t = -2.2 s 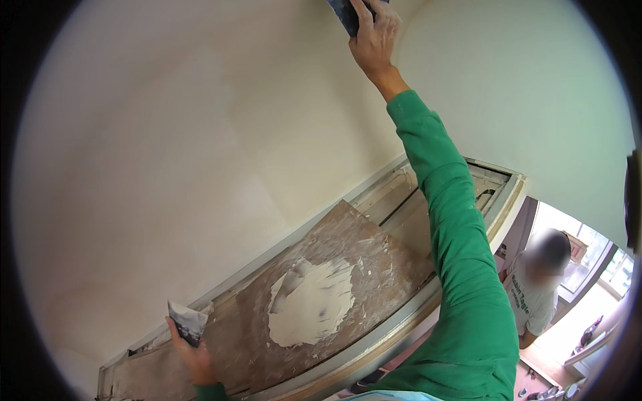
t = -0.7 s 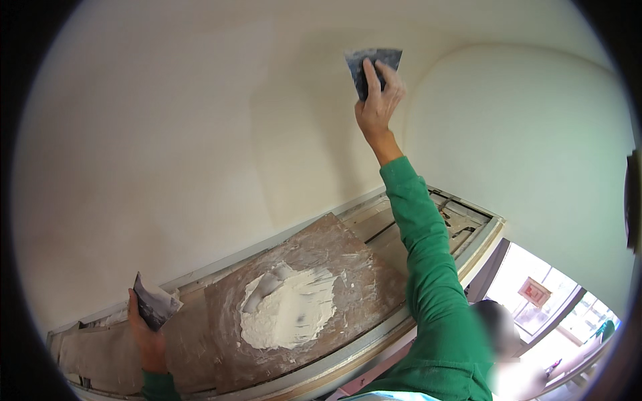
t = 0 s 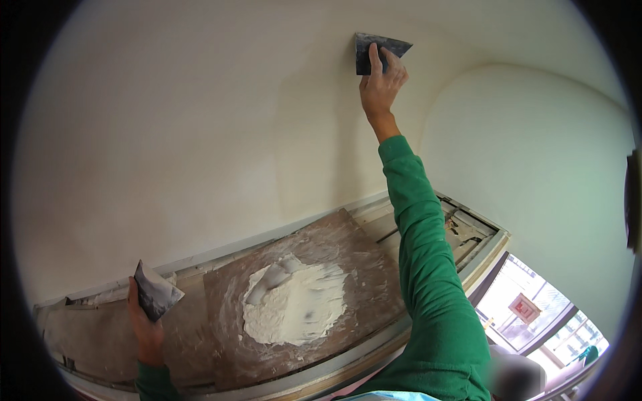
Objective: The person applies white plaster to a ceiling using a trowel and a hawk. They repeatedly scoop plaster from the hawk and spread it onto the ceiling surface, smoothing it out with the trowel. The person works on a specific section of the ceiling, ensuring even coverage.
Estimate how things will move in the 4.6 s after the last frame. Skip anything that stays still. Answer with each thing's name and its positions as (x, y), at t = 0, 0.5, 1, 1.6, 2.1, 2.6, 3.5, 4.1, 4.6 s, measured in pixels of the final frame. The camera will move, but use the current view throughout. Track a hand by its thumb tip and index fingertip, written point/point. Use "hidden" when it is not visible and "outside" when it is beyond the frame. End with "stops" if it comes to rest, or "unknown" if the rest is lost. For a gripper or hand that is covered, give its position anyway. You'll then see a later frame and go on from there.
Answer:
blue steel plaster scraper: (379, 54) (346, 107) (374, 77) (348, 52) (321, 110) (239, 308) (302, 290) (311, 287) (361, 251)
black steel plaster scraper: (155, 292) (153, 291) (158, 292) (157, 294) (162, 295) (212, 315) (190, 311) (187, 312) (196, 312)
left hand: (129, 284)/(142, 273) (125, 282)/(138, 270) (129, 280)/(142, 271) (128, 282)/(141, 271) (133, 282)/(145, 272) (196, 293)/(220, 297) (169, 297)/(180, 297) (164, 298)/(177, 298) (176, 300)/(187, 298)
right hand: (376, 72)/(371, 46) (348, 124)/(340, 101) (372, 97)/(363, 70) (347, 71)/(332, 47) (322, 125)/(311, 104) (276, 337)/(242, 325) (332, 282)/(297, 289) (339, 279)/(310, 293) (370, 253)/(362, 251)

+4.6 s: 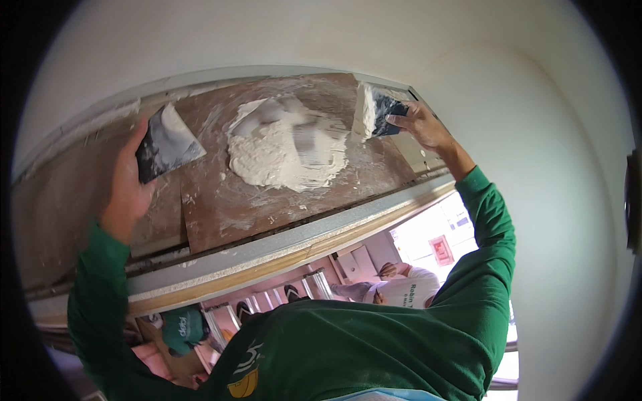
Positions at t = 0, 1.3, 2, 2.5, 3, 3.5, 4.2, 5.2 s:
blue steel plaster scraper: (381, 113) (385, 335) (398, 321) (392, 325) (383, 329) (409, 320) (437, 200) (340, 113)
black steel plaster scraper: (167, 143) (138, 138) (132, 137) (133, 138) (133, 139) (140, 142) (314, 189) (238, 161)
left hand: (145, 125)/(158, 124) (150, 149)/(141, 114) (144, 146)/(132, 113) unknown
right hand: (391, 119)/(381, 114) (384, 339)/(386, 336) (400, 326)/(403, 325) (390, 328)/(393, 328) (381, 332)/(386, 331) (409, 325)/(414, 321) (452, 231)/(444, 190) (369, 125)/(351, 103)

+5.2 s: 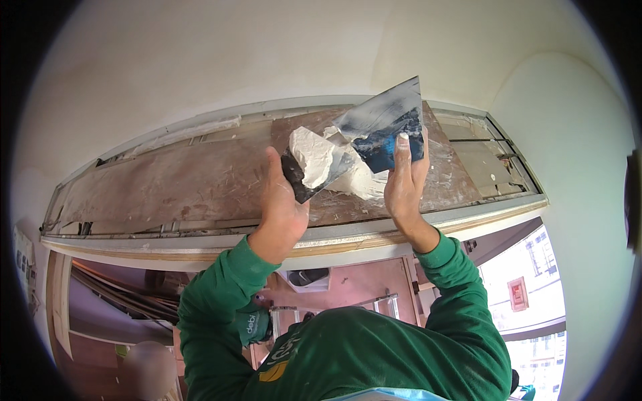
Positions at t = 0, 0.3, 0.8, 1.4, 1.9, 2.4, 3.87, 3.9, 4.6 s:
blue steel plaster scraper: (384, 127) (361, 163) (318, 200) (378, 90) (378, 95) (373, 94) outside outside (282, 166)
black steel plaster scraper: (314, 165) (324, 155) (246, 169) (256, 142) (237, 141) (218, 140) (219, 145) (213, 143) (244, 154)
left hand: (269, 150)/(295, 147) (277, 142)/(303, 139) (213, 200)/(203, 144) (243, 163)/(254, 140) (210, 154)/(210, 134) (211, 163)/(212, 139) (203, 150)/(208, 141) (200, 144)/(206, 139) (219, 122)/(268, 118)
right hand: (405, 135)/(396, 120) (362, 175)/(362, 140) (354, 191)/(328, 187) (404, 98)/(386, 86) (388, 96)/(381, 92) (383, 90)/(377, 87) outside outside (313, 205)/(273, 167)

